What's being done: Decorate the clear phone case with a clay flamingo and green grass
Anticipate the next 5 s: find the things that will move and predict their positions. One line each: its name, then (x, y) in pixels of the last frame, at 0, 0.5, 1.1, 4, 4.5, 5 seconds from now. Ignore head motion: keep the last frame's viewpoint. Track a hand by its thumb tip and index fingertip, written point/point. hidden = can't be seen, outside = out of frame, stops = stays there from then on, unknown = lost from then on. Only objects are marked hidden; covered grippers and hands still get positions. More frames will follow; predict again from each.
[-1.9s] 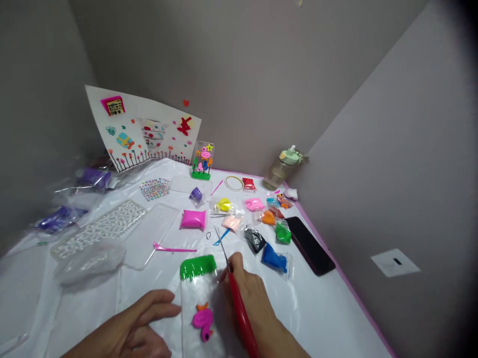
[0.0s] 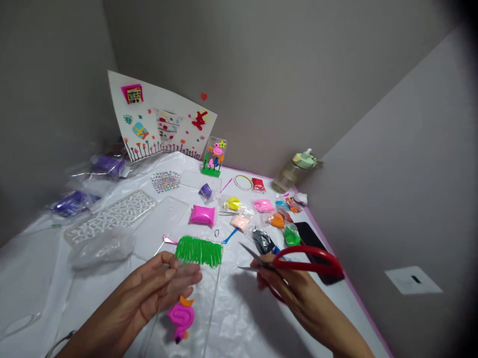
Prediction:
red-handled scissors: (284, 267) (263, 294) (247, 294) (233, 295) (227, 286) (231, 288)
clear phone case with clay flamingo and grass: (190, 297) (186, 306) (189, 307) hidden hidden (194, 311)
left hand: (175, 264)/(175, 257) (173, 270)/(183, 275) (176, 271)/(186, 279) unknown
right hand: (263, 271)/(257, 279) (250, 283)/(247, 299) (246, 286)/(243, 306) (245, 287)/(240, 306) (241, 291)/(235, 306) (236, 291)/(230, 304)

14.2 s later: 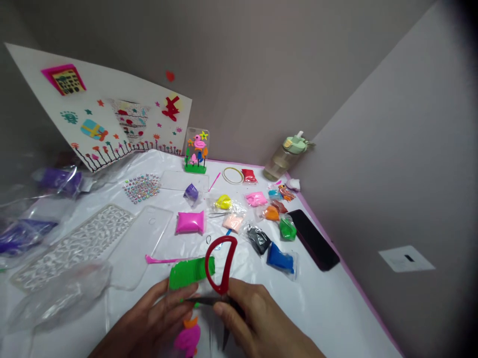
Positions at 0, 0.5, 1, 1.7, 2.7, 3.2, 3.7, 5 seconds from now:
red-handled scissors: (223, 291) (238, 316) (238, 321) (229, 343) (300, 357) outside outside outside
bag of green clay: (287, 228) (287, 228) (287, 228) (287, 228) (287, 228) (287, 228) hidden (212, 319)
left hand: (154, 310)/(170, 282) (167, 314)/(165, 292) (194, 310)/(201, 318) (191, 316)/(191, 296) outside unknown
right hand: (216, 305)/(214, 309) (222, 313)/(232, 342) (222, 304)/(233, 330) (214, 315)/(224, 343) (293, 342)/(299, 357) (260, 328)/(263, 336) (280, 223)/(287, 207) (202, 353)/(193, 318)

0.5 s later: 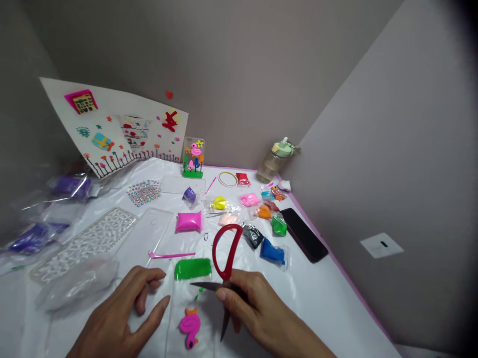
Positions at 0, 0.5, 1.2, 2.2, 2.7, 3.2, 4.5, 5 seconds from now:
red-handled scissors: (226, 278) (227, 283) (220, 296) (284, 324) (291, 328) (298, 333) stops
bag of green clay: (279, 225) (279, 225) (279, 225) (279, 225) (279, 225) hidden (208, 309) (210, 305)
left hand: (169, 300)/(167, 283) (194, 296)/(200, 304) (190, 293)/(190, 279) (110, 336)/(118, 357) unknown
right hand: (217, 290)/(226, 314) (217, 283)/(228, 306) (211, 291)/(219, 316) (282, 320)/(289, 336) (253, 310)/(256, 317) (270, 220)/(276, 205) (201, 324)/(192, 290) (208, 318)/(206, 279)

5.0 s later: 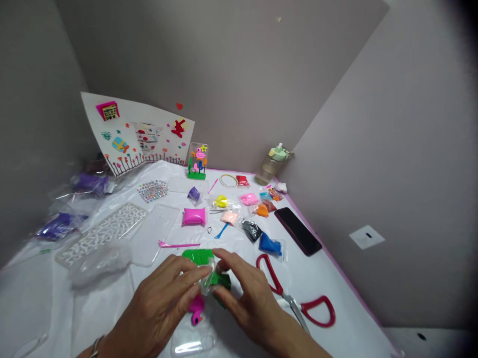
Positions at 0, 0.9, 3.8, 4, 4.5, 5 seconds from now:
red-handled scissors: (291, 299) (291, 299) (268, 323) (294, 313) (314, 307) (335, 301)
bag of green clay: (217, 279) (214, 278) (259, 221) stops
left hand: (193, 288)/(217, 268) (201, 276)/(197, 263) unknown
right hand: (216, 289)/(215, 253) (209, 291)/(205, 276) (278, 346)/(256, 315) (287, 313)/(275, 310) (297, 294)/(285, 280) (260, 289)/(252, 284)

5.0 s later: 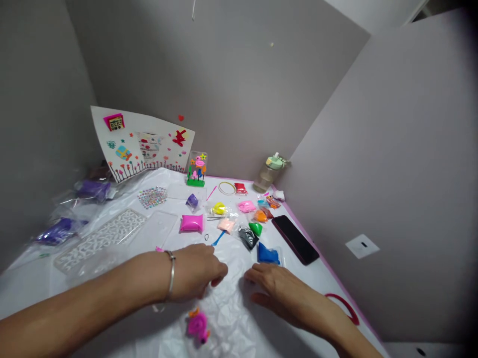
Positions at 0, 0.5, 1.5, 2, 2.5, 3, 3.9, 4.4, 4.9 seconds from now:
clear phone case with clay flamingo and grass: (193, 310) (202, 291) (205, 283) (206, 255) (199, 286) stops
pink sculpting tool: (160, 250) (160, 250) (177, 255) (184, 240) (157, 231) (154, 234) (147, 237) stops
packet of magenta clay: (191, 224) (191, 224) (191, 224) (191, 219) (191, 217) (187, 214) (226, 201) stops
small bag of purple clay: (192, 201) (192, 201) (192, 201) (192, 201) (192, 201) (188, 201) (232, 189) stops
crumpled clear plastic bag: (96, 266) (96, 266) (96, 266) hidden hidden hidden (99, 264) (50, 282) outside
left hand: (202, 289)/(212, 293) (201, 265)/(195, 274) (167, 254)/(167, 259) (182, 240)/(181, 234) (150, 231)/(147, 230) (149, 241)/(150, 236) (100, 280)/(109, 256) unknown
right hand: (255, 298)/(246, 293) (235, 314)/(220, 287) (214, 278)/(210, 273) (215, 247)/(212, 246) (215, 258)/(214, 266) (183, 223)/(179, 209) (228, 263)/(217, 242) (235, 281)/(223, 270) (240, 282)/(227, 277)

